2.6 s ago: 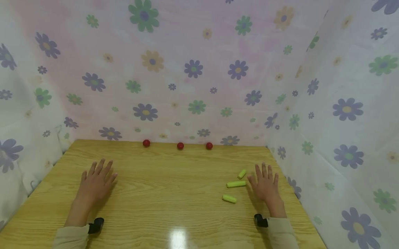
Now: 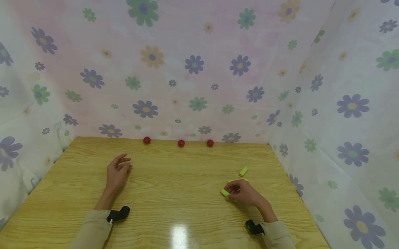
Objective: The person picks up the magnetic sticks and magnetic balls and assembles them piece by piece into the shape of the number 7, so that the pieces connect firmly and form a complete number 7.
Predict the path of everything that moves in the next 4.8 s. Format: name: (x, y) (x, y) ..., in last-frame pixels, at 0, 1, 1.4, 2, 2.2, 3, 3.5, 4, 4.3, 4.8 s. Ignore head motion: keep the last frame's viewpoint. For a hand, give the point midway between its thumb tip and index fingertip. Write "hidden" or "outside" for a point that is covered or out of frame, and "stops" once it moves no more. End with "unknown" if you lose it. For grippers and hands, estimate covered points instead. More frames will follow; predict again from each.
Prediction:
red magnetic ball: (147, 140) (147, 140) (147, 140) (149, 143) (149, 144) (153, 148) (159, 150) (166, 153) (169, 155) (172, 160)
short yellow-green magnetic stick: (226, 194) (219, 192) (217, 190) (216, 191) (216, 191) (210, 189) (206, 182) (199, 175) (195, 170) (190, 164)
left hand: (131, 159) (149, 147) (149, 141) (155, 144) (155, 145) (157, 148) (162, 150) (168, 152) (170, 154) (175, 160)
right hand: (229, 194) (223, 194) (220, 192) (219, 193) (219, 193) (213, 190) (211, 183) (205, 175) (201, 170) (196, 164)

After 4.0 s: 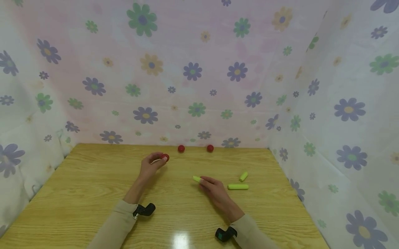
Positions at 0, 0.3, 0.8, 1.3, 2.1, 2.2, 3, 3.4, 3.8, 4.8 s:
red magnetic ball: (166, 158) (169, 160) (171, 165) (174, 164) stops
short yellow-green magnetic stick: (199, 180) (195, 175) (190, 168) (188, 165) stops
left hand: (168, 157) (170, 159) (175, 165) (178, 164) stops
right hand: (205, 180) (201, 175) (196, 169) (194, 164) (193, 164) (193, 163) (192, 165) stops

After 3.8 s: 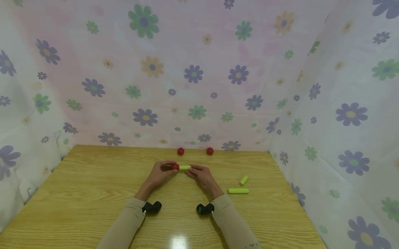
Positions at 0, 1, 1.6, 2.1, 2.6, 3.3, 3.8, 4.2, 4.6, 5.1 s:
right hand: (193, 168) (194, 170) (194, 173) (197, 173) (204, 170) (213, 160) (216, 156) (217, 155) (217, 154) (214, 152)

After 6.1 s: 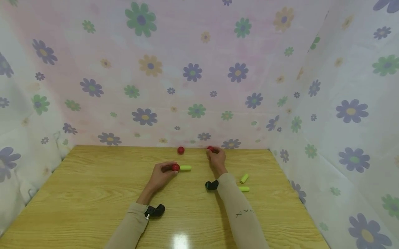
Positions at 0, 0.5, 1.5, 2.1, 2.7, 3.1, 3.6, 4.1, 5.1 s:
red magnetic ball: (210, 149) (211, 150) (213, 153) (210, 155) (207, 158) (204, 159) (197, 165) stops
right hand: (213, 149) (213, 150) (216, 153) (214, 156) (210, 158) (207, 160) (201, 166) stops

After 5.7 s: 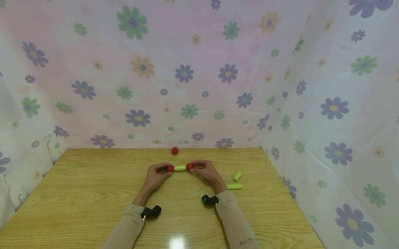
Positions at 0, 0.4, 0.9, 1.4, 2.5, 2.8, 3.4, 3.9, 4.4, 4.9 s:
long yellow-green magnetic stick: (234, 187) (234, 187) (234, 187) (234, 187) (234, 187) (232, 186) (233, 195) (231, 195) (228, 194) (225, 193)
right hand: (194, 168) (195, 168) (199, 166) (199, 169) (228, 180) (232, 186) (232, 193) (230, 193) (230, 193) (228, 191)

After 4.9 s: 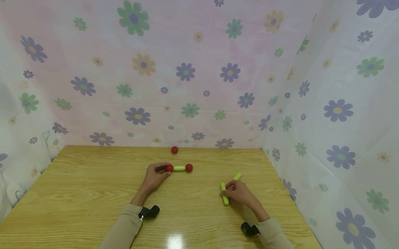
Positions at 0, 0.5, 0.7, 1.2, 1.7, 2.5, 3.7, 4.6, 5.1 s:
long yellow-green magnetic stick: (224, 194) (218, 193) (216, 193) (213, 193) (205, 196) (193, 195) (189, 190) (188, 187) (187, 185)
right hand: (227, 192) (221, 191) (219, 191) (217, 190) (208, 193) (196, 193) (192, 187) (191, 185) (191, 182)

